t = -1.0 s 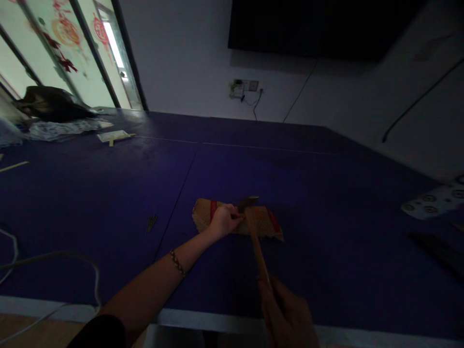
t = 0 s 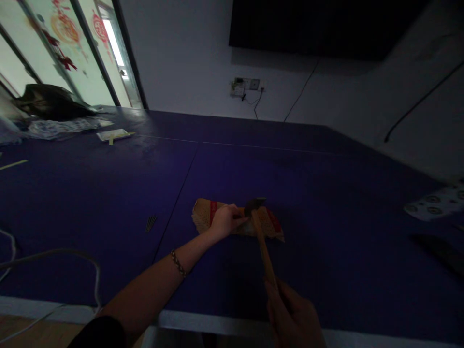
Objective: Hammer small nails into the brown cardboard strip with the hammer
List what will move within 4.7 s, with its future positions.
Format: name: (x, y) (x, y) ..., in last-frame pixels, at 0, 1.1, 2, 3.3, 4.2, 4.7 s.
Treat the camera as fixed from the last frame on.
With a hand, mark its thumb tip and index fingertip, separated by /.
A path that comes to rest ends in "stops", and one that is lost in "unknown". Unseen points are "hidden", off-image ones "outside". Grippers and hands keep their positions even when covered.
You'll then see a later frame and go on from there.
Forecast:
wooden-handled hammer: (262, 245) (266, 245) (286, 242) stops
left hand: (247, 218)/(242, 221) (249, 221)/(248, 220) (247, 222)/(243, 208) unknown
right hand: (264, 280)/(256, 285) (269, 280)/(262, 284) (283, 270)/(275, 269) (279, 268)/(277, 274) stops

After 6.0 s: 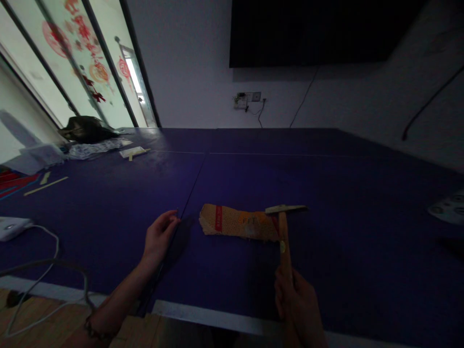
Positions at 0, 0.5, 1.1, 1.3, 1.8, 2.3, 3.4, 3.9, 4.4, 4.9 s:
wooden-handled hammer: (284, 246) (279, 245) (281, 246) (278, 245) (279, 245) (279, 245) (279, 246) (282, 246) (261, 244) (251, 246)
small dark nail: (178, 218) (239, 215) (241, 221) (241, 219) (245, 221) stops
left hand: (177, 219)/(178, 215) (238, 217)/(239, 217) (240, 220)/(242, 220) (240, 219)/(242, 221) (244, 222)/(244, 225) (243, 223)/(243, 225) (242, 224)/(242, 225) stops
right hand: (274, 270)/(278, 281) (270, 270)/(273, 282) (271, 270)/(274, 282) (269, 272)/(274, 284) (271, 271)/(275, 285) (270, 269)/(274, 284) (272, 271)/(274, 285) (275, 269)/(276, 281) (257, 283)/(258, 295) (250, 284)/(251, 284)

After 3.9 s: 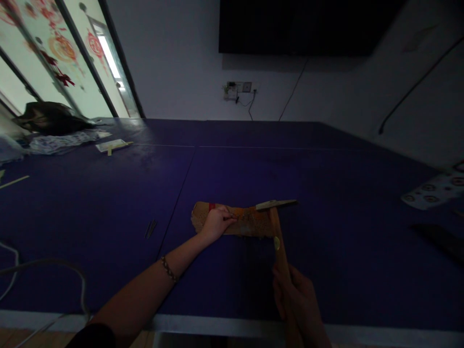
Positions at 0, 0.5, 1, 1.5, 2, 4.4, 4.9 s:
wooden-handled hammer: (278, 242) (257, 242) (247, 244) (249, 244) (255, 243) (257, 245) (249, 243)
right hand: (272, 267)/(273, 277) (256, 285)/(256, 297) (249, 286)/(248, 284) (249, 287)/(250, 283) (252, 286)/(252, 283) (257, 292)/(254, 288) (249, 288)/(248, 290)

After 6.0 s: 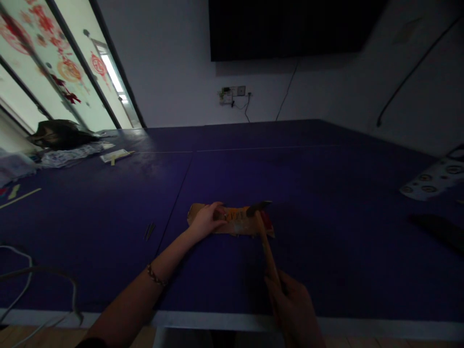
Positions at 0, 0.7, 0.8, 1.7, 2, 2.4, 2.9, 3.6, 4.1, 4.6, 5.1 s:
small dark nail: hidden hidden hidden (140, 236) (142, 238) (142, 236) (180, 211) (227, 217) stops
left hand: (226, 223)/(225, 206) (142, 226)/(143, 220) (143, 227)/(144, 221) (138, 233)/(135, 239) (140, 236)/(135, 246) (140, 237)/(136, 243) (177, 211)/(181, 209) (225, 219)/(226, 218) stops

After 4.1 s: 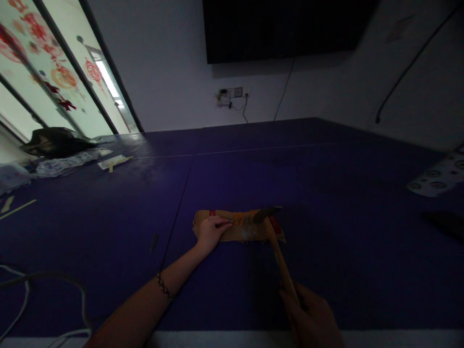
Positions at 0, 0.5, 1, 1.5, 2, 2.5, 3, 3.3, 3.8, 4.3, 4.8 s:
wooden-handled hammer: (276, 250) (277, 251) (282, 252) (249, 250) (243, 250) (238, 252) (242, 250) (240, 251) (239, 252) (285, 247) (278, 249)
right hand: (279, 289)/(274, 290) (279, 288)/(274, 289) (282, 293)/(277, 290) (252, 299)/(249, 292) (246, 298)/(246, 287) (243, 297)/(243, 290) (246, 299)/(246, 288) (243, 295)/(243, 288) (243, 297)/(245, 286) (281, 283)/(278, 279) (278, 282)/(276, 288)

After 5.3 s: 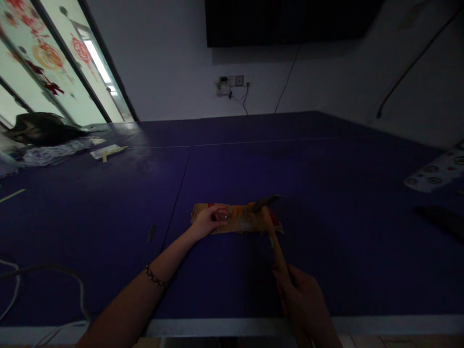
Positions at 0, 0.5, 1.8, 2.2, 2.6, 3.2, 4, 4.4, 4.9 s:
wooden-handled hammer: (275, 241) (274, 240) (273, 240) (276, 240) (257, 238) (245, 238) (249, 237) stops
left hand: (228, 225)/(229, 209) (228, 218)/(232, 218) (232, 215)/(230, 221) stops
right hand: (274, 270)/(271, 278) (274, 270)/(272, 280) (274, 273)/(271, 279) (275, 274)/(273, 282) (264, 284)/(258, 277) (251, 281)/(248, 273) (255, 280)/(250, 279) (254, 278)/(251, 276) (256, 277)/(250, 275)

